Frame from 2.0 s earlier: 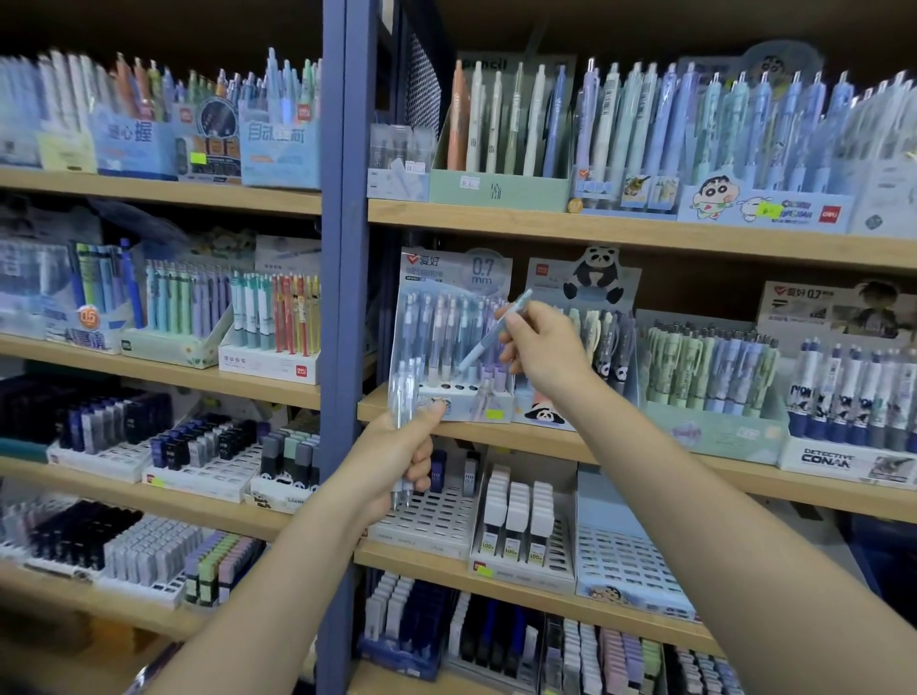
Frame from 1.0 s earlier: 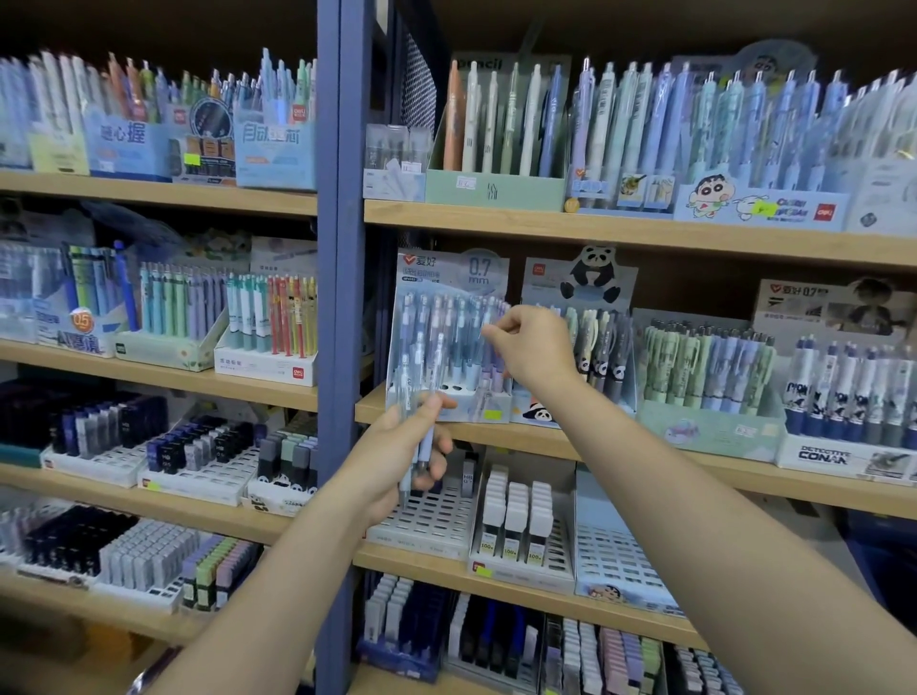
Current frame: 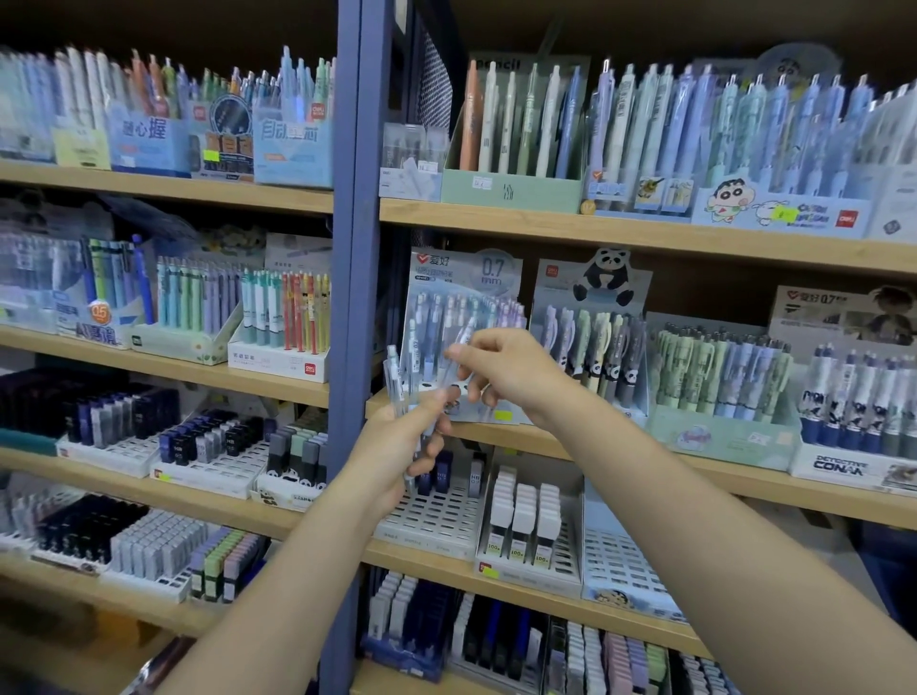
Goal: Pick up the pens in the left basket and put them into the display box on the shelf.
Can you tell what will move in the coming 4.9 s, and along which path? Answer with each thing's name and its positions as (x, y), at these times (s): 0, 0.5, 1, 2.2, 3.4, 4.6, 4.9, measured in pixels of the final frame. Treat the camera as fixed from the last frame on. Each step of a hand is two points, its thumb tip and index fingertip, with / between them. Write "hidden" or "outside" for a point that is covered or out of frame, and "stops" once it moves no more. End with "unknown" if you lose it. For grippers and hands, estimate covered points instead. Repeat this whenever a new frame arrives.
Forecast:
light blue pen: (451, 373) (451, 358) (444, 328) hidden hidden hidden hidden
light blue pen: (414, 384) (383, 381) (390, 380) (488, 342) hidden hidden hidden
light blue pen: (396, 390) (365, 396) (362, 395) hidden (444, 367) (472, 349) (471, 350)
left hand: (447, 391)/(458, 398) (416, 404)/(417, 404) (396, 395)/(418, 388) (436, 390)/(449, 409) (440, 373)/(461, 399) (424, 378)/(398, 360) (422, 380)/(398, 358)
right hand: (452, 347)/(455, 370) (460, 331)/(456, 346) (462, 303)/(453, 318) (500, 308)/(498, 325) (452, 327)/(466, 364) (477, 308)/(481, 331) (473, 327)/(484, 346)

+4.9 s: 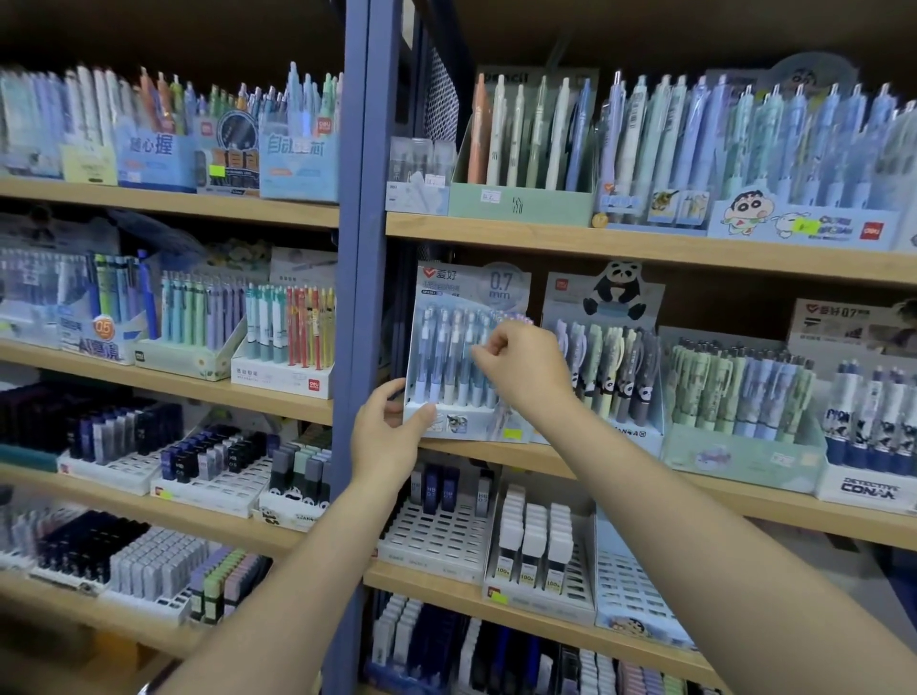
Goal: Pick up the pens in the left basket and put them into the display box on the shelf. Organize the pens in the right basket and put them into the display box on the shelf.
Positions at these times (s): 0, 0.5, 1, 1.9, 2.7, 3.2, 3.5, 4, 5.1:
pale blue 0.7 pencil display box: (467, 354) (466, 353) (464, 349) hidden hidden hidden hidden hidden (432, 345)
bunch of lead refill cases: hidden hidden hidden outside outside outside outside outside (670, 619)
left hand: (428, 398)/(404, 374) (455, 460)/(434, 413) (456, 438)/(431, 387) outside outside outside outside outside (721, 666)/(691, 631)
right hand: (481, 343)/(492, 362) (511, 419)/(533, 416) (506, 406)/(528, 398) outside outside outside outside outside (738, 635)/(720, 636)

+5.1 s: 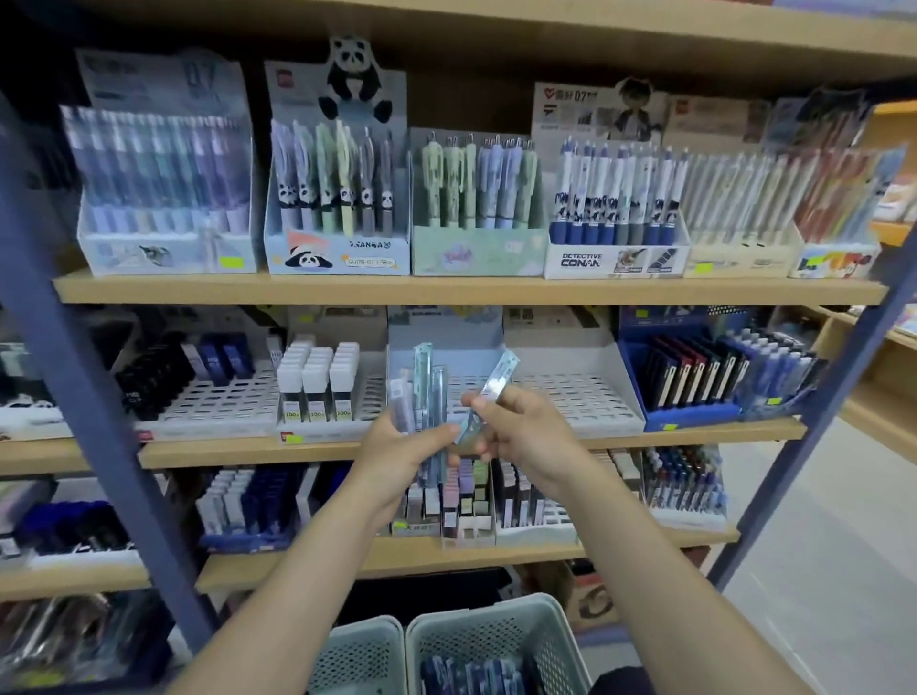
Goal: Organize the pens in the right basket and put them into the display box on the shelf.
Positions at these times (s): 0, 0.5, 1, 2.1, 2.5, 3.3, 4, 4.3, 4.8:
teal lead refill case: (490, 391) (449, 373) (440, 371) (408, 363) (404, 366) (401, 367) (387, 362) stops
grey HB lead refill case: hidden hidden hidden hidden hidden hidden (416, 399) (436, 395) (434, 377)
teal lead refill case: hidden hidden hidden hidden hidden hidden hidden (374, 400) (398, 397)
bunch of lead refill cases: (417, 404) (369, 407) (355, 418) (356, 415) (357, 416) (357, 414) (360, 416) (363, 412) (372, 411)
left hand: (459, 428)/(445, 411) (406, 420)/(399, 416) (394, 425)/(378, 428) (394, 424)/(382, 422) (398, 425)/(383, 420) (397, 424)/(381, 423) (402, 425)/(400, 419) (398, 420)/(399, 416) (411, 419)/(412, 414)
right hand: (472, 401)/(465, 407) (435, 393)/(436, 400) (427, 389)/(438, 406) (411, 384)/(424, 396) (407, 388)/(412, 396) (404, 371)/(410, 379) (413, 384)/(402, 393) (419, 377)/(413, 395) (404, 380)/(421, 390)

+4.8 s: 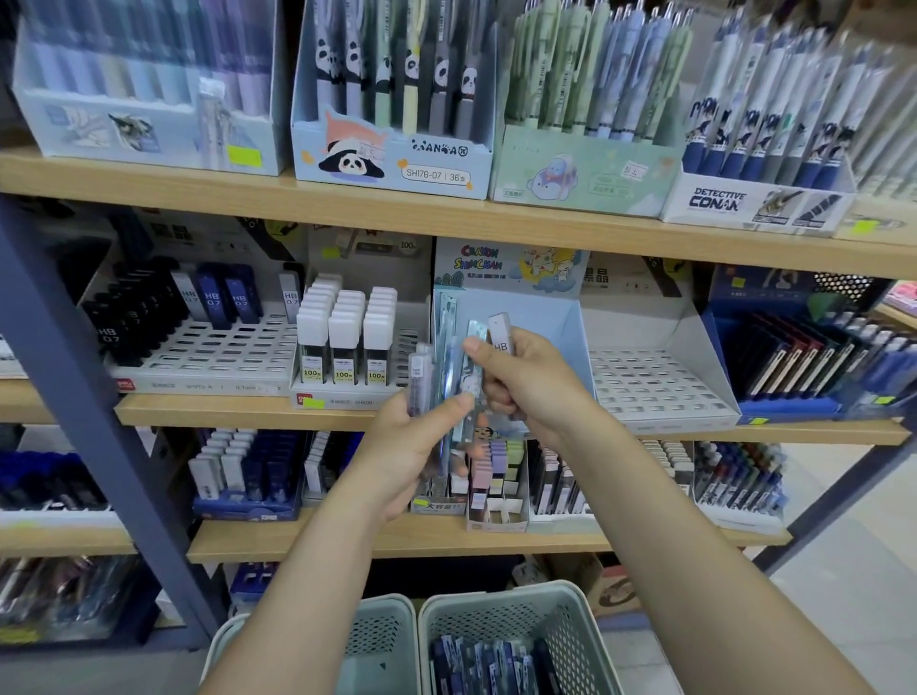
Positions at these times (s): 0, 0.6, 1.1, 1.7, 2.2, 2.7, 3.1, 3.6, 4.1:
grey HB lead refill case: (502, 341) (520, 330) (497, 322) (510, 324) (472, 335) (487, 330) (494, 342) (529, 320) (505, 316)
teal lead refill case: (471, 365) (477, 325) (460, 323) (472, 320) (449, 333) (446, 327) stops
blue lead refill case: hidden (418, 365) (418, 363) (421, 368) (420, 370) (435, 375) (449, 356) (491, 321) (476, 321)
teal lead refill case: hidden (408, 340) (399, 346) (402, 350) (403, 353) (413, 357) stops
bunch of lead refill cases: (423, 380) (395, 378) (388, 377) (391, 381) (392, 384) (392, 378) stops
left hand: (470, 393)/(469, 386) (441, 374)/(438, 375) (433, 370)/(432, 376) (434, 377)/(429, 383) (434, 381)/(430, 389) (438, 378)/(443, 379) (441, 383)/(440, 380) (429, 387)/(426, 385) (438, 387)/(429, 380)
right hand: (462, 342)/(484, 356) (477, 329)/(485, 337) (459, 327)/(467, 328) (468, 328)/(478, 332) (449, 344)/(467, 359) (443, 335)/(454, 359) (451, 353)/(465, 368) (496, 320)/(501, 332) (479, 319)/(479, 327)

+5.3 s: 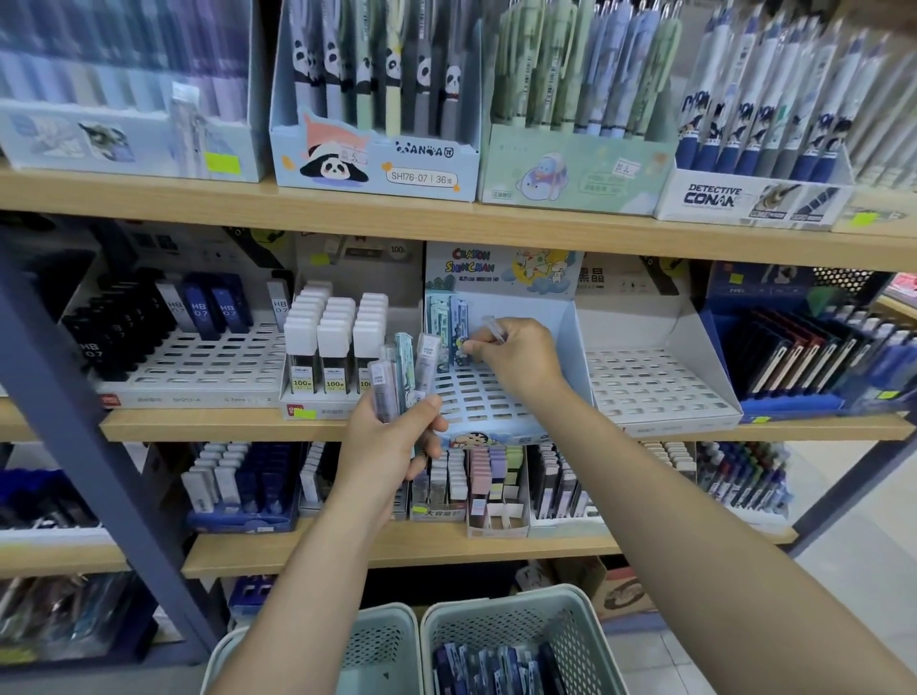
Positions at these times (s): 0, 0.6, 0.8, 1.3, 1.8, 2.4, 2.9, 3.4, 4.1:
grey HB lead refill case: (496, 331) (495, 347) (507, 342) (556, 376) (589, 384) (706, 392) (707, 387) (643, 321) (613, 319)
grey HB lead refill case: (427, 367) (452, 358) (457, 359) (476, 384) (526, 380) (663, 391) (667, 385) (605, 324) (578, 329)
teal lead refill case: (405, 367) (403, 363) (398, 361) (405, 357) (470, 375) (529, 374) (573, 379) (567, 383) (563, 382)
bunch of lead refill cases: (387, 385) (382, 384) (377, 380) (375, 385) (434, 394) (505, 386) (549, 388) (547, 391) (542, 392)
left hand: (433, 398)/(424, 393) (435, 389)/(428, 384) (428, 387)/(425, 385) (432, 381)/(431, 387) (488, 407)/(476, 400) (550, 395)/(534, 399) (583, 400)/(574, 403) (596, 403)/(576, 412) (594, 403)/(575, 412)
right hand: (464, 344)/(473, 351) (445, 362)/(455, 376) (459, 346)/(457, 355) (500, 372)/(494, 371) (532, 376)/(530, 397) (667, 376)/(657, 389) (675, 374)/(660, 386) (607, 326)/(609, 327) (573, 335)/(578, 341)

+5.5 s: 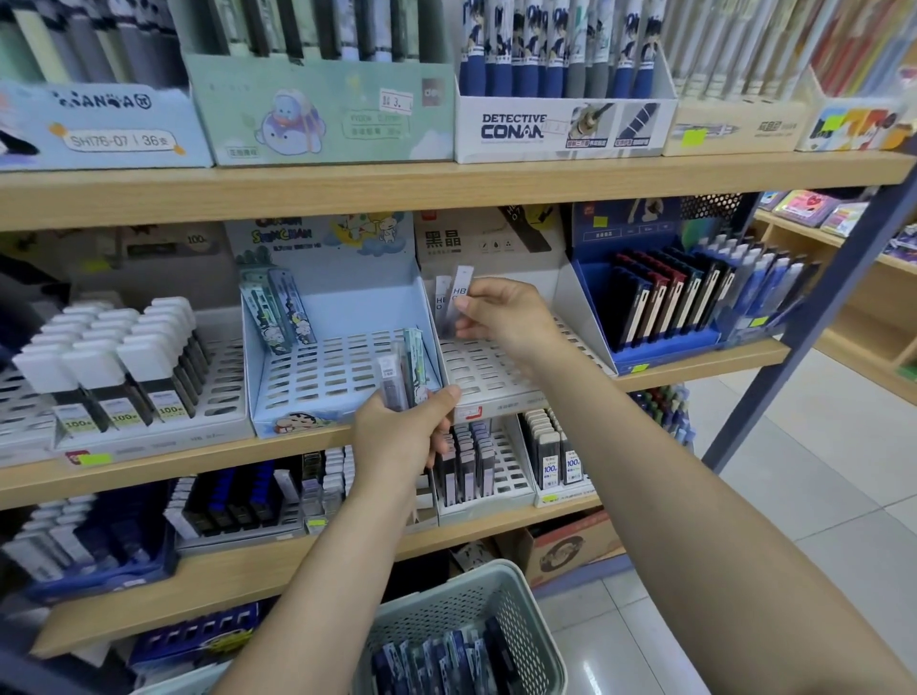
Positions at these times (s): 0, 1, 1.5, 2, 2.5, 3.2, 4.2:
teal lead refill case: (415, 365) (418, 365) (399, 347) (348, 335) (285, 314) (269, 314) (256, 318)
bunch of lead refill cases: (394, 380) (396, 379) (376, 365) (267, 369) (186, 394) (197, 406) (215, 396)
left hand: (454, 385)/(435, 397) (453, 385)/(436, 398) (419, 377)/(415, 389) (309, 368)/(316, 379) (223, 402)/(227, 412) (234, 406)/(238, 409) (235, 395)/(253, 406)
right hand: (458, 303)/(453, 301) (443, 312)/(449, 313) (388, 344)/(409, 369) (343, 342)/(353, 360) (289, 318)/(299, 328) (278, 320)/(292, 340) (285, 339)/(251, 270)

